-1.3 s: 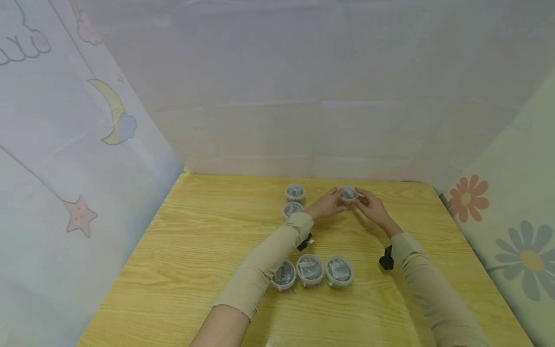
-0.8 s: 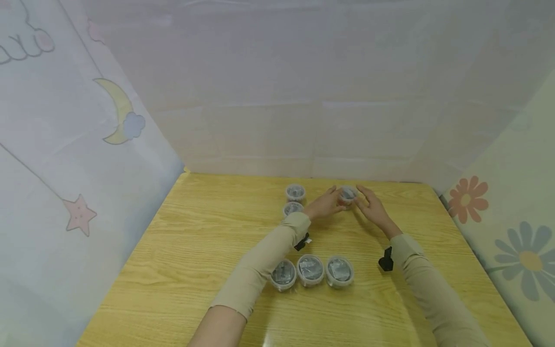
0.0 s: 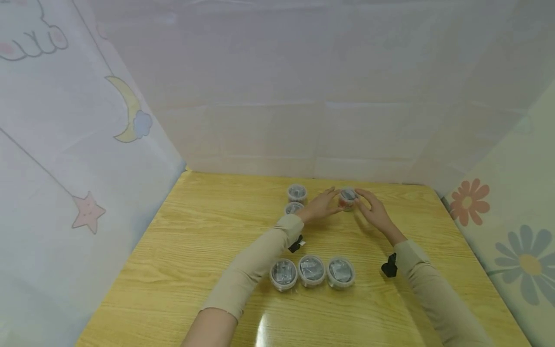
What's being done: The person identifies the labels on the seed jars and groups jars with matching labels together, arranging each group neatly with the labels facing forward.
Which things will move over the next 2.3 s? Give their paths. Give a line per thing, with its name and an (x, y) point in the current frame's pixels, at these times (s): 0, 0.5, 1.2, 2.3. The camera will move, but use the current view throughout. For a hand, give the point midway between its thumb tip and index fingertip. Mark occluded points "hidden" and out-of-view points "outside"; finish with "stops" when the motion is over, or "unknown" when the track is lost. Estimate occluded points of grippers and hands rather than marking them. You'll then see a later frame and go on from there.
left hand: (348, 200) (344, 200) (340, 204) (337, 208)
right hand: (362, 197) (360, 197) (357, 200) (349, 206)

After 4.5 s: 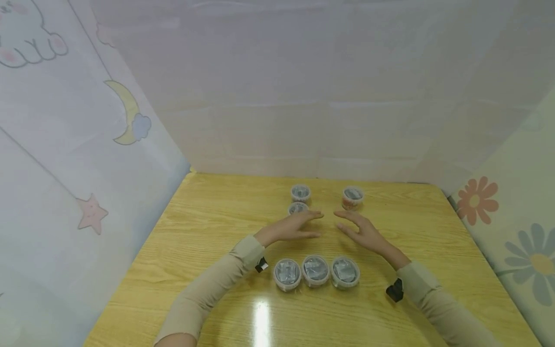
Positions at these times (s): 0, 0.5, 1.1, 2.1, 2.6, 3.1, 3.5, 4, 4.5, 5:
left hand: (327, 226) (329, 231) (327, 236) (323, 246) (320, 251) (320, 256) (320, 262) (319, 265) stops
right hand: (343, 221) (342, 225) (340, 229) (335, 238) (335, 244) (332, 251) (331, 256) (330, 260) (328, 265) (326, 267)

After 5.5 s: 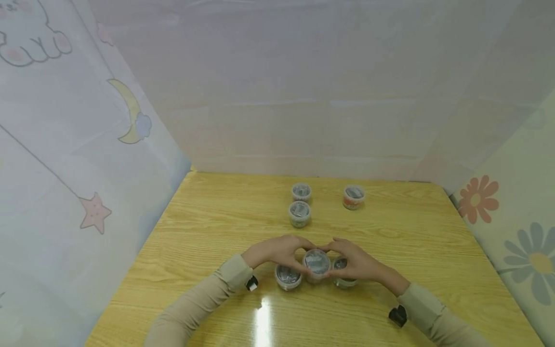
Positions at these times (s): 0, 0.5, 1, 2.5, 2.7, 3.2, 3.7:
seed jar with red label: (317, 265) (316, 257) (316, 251) (316, 237) (316, 236) stops
left hand: (321, 263) (321, 257) (320, 250) (320, 234) stops
right hand: (328, 264) (326, 257) (326, 250) (328, 234) (328, 233) (329, 229) (329, 225)

